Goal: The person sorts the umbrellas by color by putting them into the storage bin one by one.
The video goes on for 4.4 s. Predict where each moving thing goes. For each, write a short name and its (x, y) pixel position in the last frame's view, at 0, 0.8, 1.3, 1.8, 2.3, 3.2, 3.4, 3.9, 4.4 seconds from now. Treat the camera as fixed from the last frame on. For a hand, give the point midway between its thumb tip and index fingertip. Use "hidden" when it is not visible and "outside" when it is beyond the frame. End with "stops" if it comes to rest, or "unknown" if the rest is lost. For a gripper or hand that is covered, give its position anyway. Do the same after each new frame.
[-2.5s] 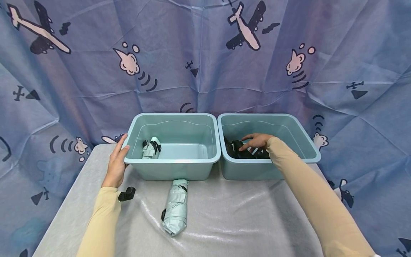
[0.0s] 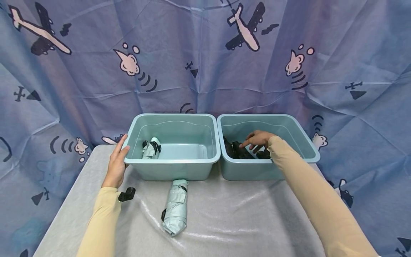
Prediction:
right hand: (249, 142) (248, 132) (239, 148) (219, 175) (200, 191) (177, 200) (175, 202) (172, 203) (177, 205)

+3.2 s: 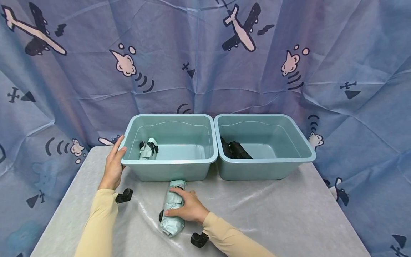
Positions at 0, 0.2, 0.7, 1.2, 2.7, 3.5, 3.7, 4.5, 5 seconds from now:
folded mint green umbrella: (173, 208) (172, 208) (171, 209) (175, 214) (168, 136) (169, 134) (171, 137) (160, 146) (156, 149)
right hand: (174, 201) (172, 202) (170, 204) (174, 205) (166, 128) (167, 131) (168, 135) (158, 146) (156, 149)

